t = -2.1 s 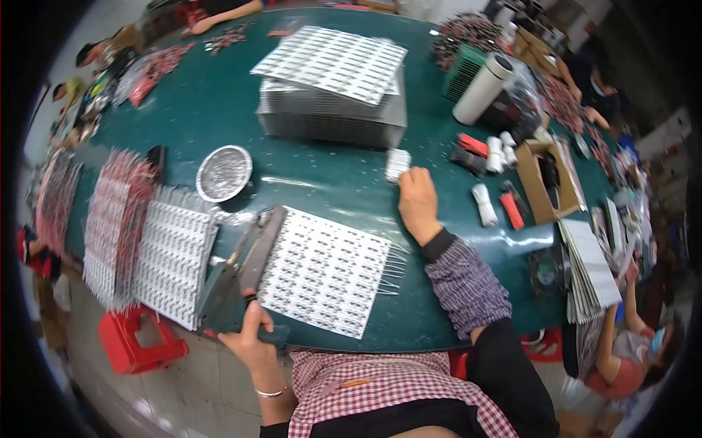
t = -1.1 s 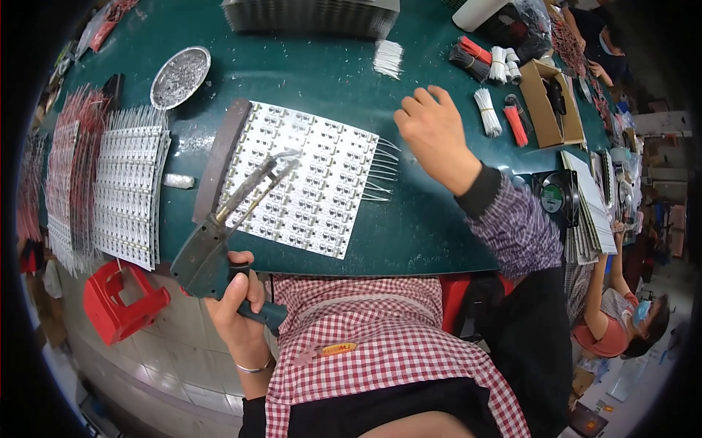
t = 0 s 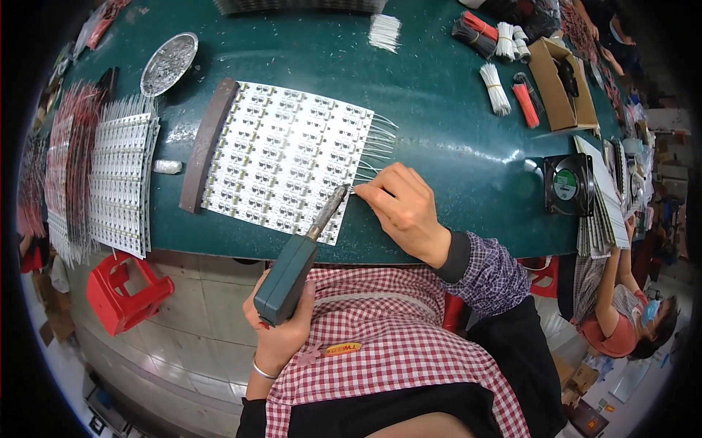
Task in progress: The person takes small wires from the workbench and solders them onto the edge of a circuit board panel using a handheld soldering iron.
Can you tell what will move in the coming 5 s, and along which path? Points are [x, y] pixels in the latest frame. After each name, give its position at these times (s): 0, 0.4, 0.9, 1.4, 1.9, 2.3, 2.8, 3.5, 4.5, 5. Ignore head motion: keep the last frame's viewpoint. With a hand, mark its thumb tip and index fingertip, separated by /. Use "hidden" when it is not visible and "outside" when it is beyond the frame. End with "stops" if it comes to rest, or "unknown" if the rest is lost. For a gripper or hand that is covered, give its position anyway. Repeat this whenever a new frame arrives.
dark green soldering gun: [294, 263] [293, 267] [287, 271] [293, 271] [282, 278] [284, 280] [292, 275] [286, 283] [284, 286] [284, 290]
small bunch of white wires: [353, 189] [353, 188] [353, 193] [351, 194] [351, 193] [349, 203] [349, 200] [349, 200] [348, 204] [346, 212]
left hand: [309, 285]/[300, 279] [310, 288]/[302, 281] [305, 291]/[294, 281] [312, 291]/[297, 280] [304, 297]/[287, 284] [306, 300]/[288, 285] [304, 296]/[298, 291] [307, 300]/[292, 288] [306, 305]/[291, 294] [299, 307]/[290, 296]
right hand: [371, 198]/[364, 191] [371, 198]/[364, 191] [371, 204]/[362, 193] [368, 207]/[361, 197] [368, 201]/[360, 194] [366, 212]/[360, 204] [367, 211]/[360, 203] [367, 208]/[359, 201] [365, 212]/[357, 205] [361, 220]/[357, 214]

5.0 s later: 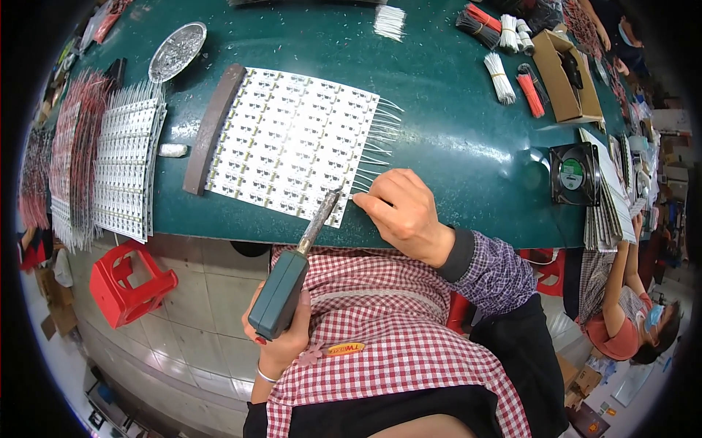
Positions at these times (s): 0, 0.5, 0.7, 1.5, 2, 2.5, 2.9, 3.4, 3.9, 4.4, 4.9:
dark green soldering gun: [286, 276] [294, 274] [293, 276] [289, 281] [291, 280] [283, 287] [291, 284] [284, 292] [291, 289] [278, 295] [266, 266]
small bunch of white wires: [351, 197] [350, 196] [350, 195] [350, 200] [350, 200] [348, 209] [347, 207] [347, 206] [348, 211] [348, 210] hidden
left hand: [301, 294]/[292, 282] [306, 294]/[299, 288] [305, 295]/[299, 289] [303, 300]/[293, 290] [304, 298]/[297, 291] [301, 303]/[289, 293] [304, 304]/[295, 294] [300, 307]/[291, 299] [302, 308]/[294, 300] [296, 310]/[288, 303] [291, 288]/[274, 269]
right hand: [366, 206]/[362, 198] [371, 208]/[363, 200] [371, 206]/[364, 198] [367, 209]/[362, 202] [367, 207]/[362, 201] [367, 218]/[360, 212] [367, 217]/[360, 212] [366, 218]/[359, 211] [362, 217]/[358, 212] [361, 215]/[358, 212] [400, 88]/[402, 87]

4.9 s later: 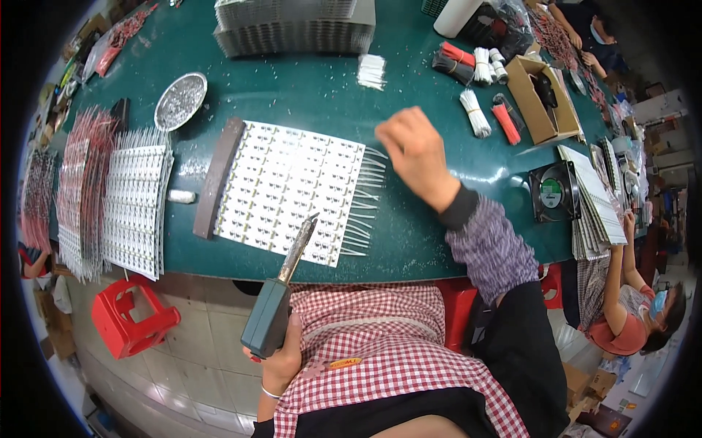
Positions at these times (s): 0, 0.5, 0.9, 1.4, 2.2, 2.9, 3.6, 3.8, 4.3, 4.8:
dark green soldering gun: [272, 301] [266, 291] [266, 302] [269, 323] [295, 327] [283, 334] [292, 331] [294, 330] [187, 349] [57, 350]
small bunch of white wires: hidden [366, 85] [369, 99] [344, 252] [343, 259] [353, 264] [341, 262] [341, 262] [342, 260] [344, 269]
left hand: [295, 320]/[279, 304] [289, 309]/[271, 294] [289, 320]/[272, 304] [293, 345]/[269, 323] [305, 345]/[298, 339] [300, 347]/[288, 339] [303, 348]/[295, 341] [304, 347]/[297, 341] [201, 363]/[171, 354] [90, 341]/[79, 315]
right hand: [384, 135]/[385, 134] [370, 86]/[375, 84] [379, 105]/[378, 99] [357, 259]/[352, 253] [363, 270]/[352, 257] [370, 275]/[361, 263] [361, 273]/[350, 261] [361, 275]/[350, 262] [359, 272]/[350, 261] [368, 277]/[355, 266]

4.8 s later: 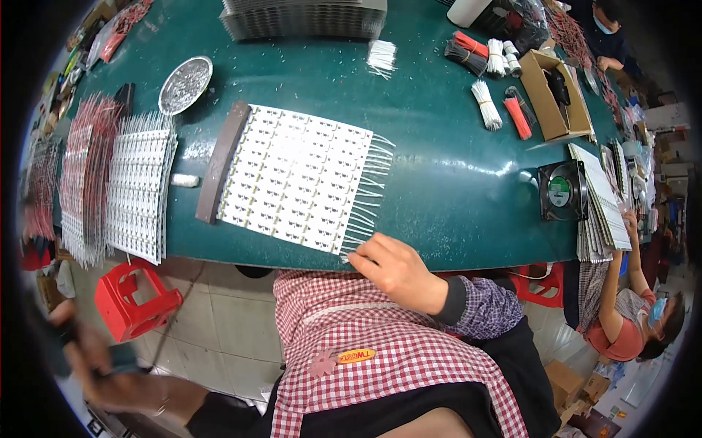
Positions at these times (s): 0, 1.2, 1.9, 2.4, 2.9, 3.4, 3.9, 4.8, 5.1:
dark green soldering gun: [57, 345] [282, 193] [266, 203] [276, 212] [279, 207] [284, 202] [285, 200] [274, 206] [283, 209]
small bunch of white wires: [346, 258] [347, 139] [346, 138] [342, 144] [343, 143] [343, 144] [343, 144] [342, 146] [341, 150]
left hand: [89, 334]/[78, 307] [292, 225]/[278, 207] [283, 222]/[267, 215] [290, 239]/[269, 217] [288, 229]/[275, 220] [292, 226]/[282, 218] [293, 222]/[284, 217] [288, 227]/[275, 220] [290, 232]/[282, 224]
right hand: [370, 267]/[356, 255] [368, 149]/[355, 135] [366, 148]/[355, 134] [362, 154]/[350, 140] stops

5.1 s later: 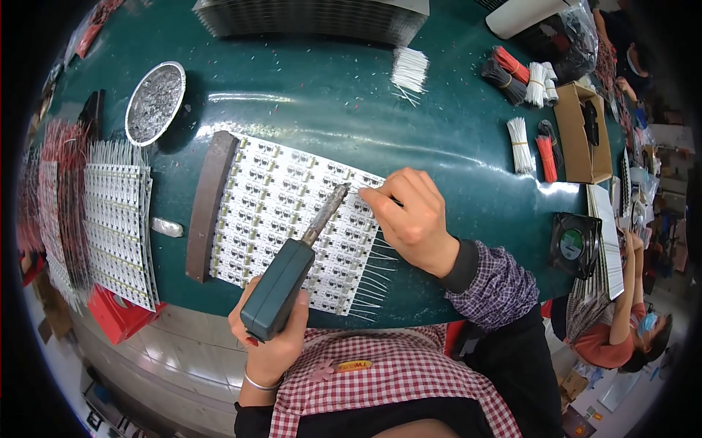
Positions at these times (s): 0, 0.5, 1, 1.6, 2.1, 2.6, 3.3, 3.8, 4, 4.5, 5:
dark green soldering gun: [288, 267] [295, 267] [284, 273] [287, 272] [292, 271] [275, 279] [282, 276] [286, 276] [280, 279] [287, 275] [279, 278]
small bunch of white wires: [354, 194] [354, 192] [370, 197] [355, 197] [355, 198] [365, 195] [351, 200] stops

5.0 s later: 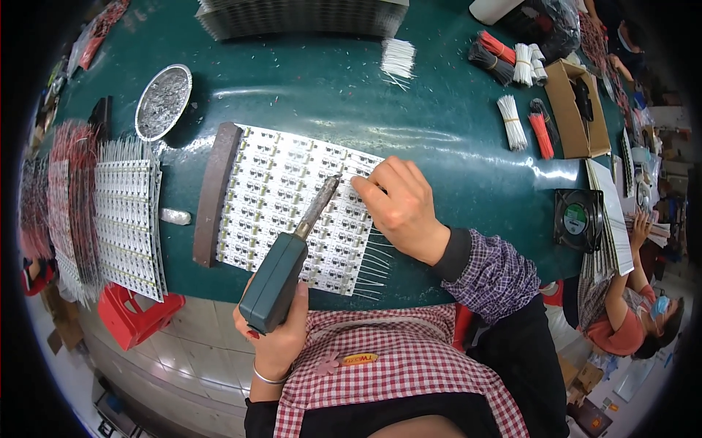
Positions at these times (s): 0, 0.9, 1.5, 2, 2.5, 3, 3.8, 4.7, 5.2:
dark green soldering gun: [284, 261] [287, 264] [283, 265] [103, 204] [158, 223] [180, 227] [181, 222] [177, 213] [184, 223]
left hand: [303, 286]/[288, 279] [301, 287]/[289, 283] [300, 289]/[288, 282] [136, 213]/[120, 213] [186, 237]/[179, 222] [202, 245]/[202, 229] [203, 249]/[205, 237] [193, 233]/[200, 226] [206, 229]/[210, 222]
right hand: [368, 192]/[358, 182] [367, 194]/[358, 188] [368, 195]/[360, 189] [374, 184]/[374, 182] [400, 116]/[406, 116] [391, 105]/[397, 94] [377, 83]/[380, 74] [367, 85]/[367, 78] [383, 89]/[383, 84]

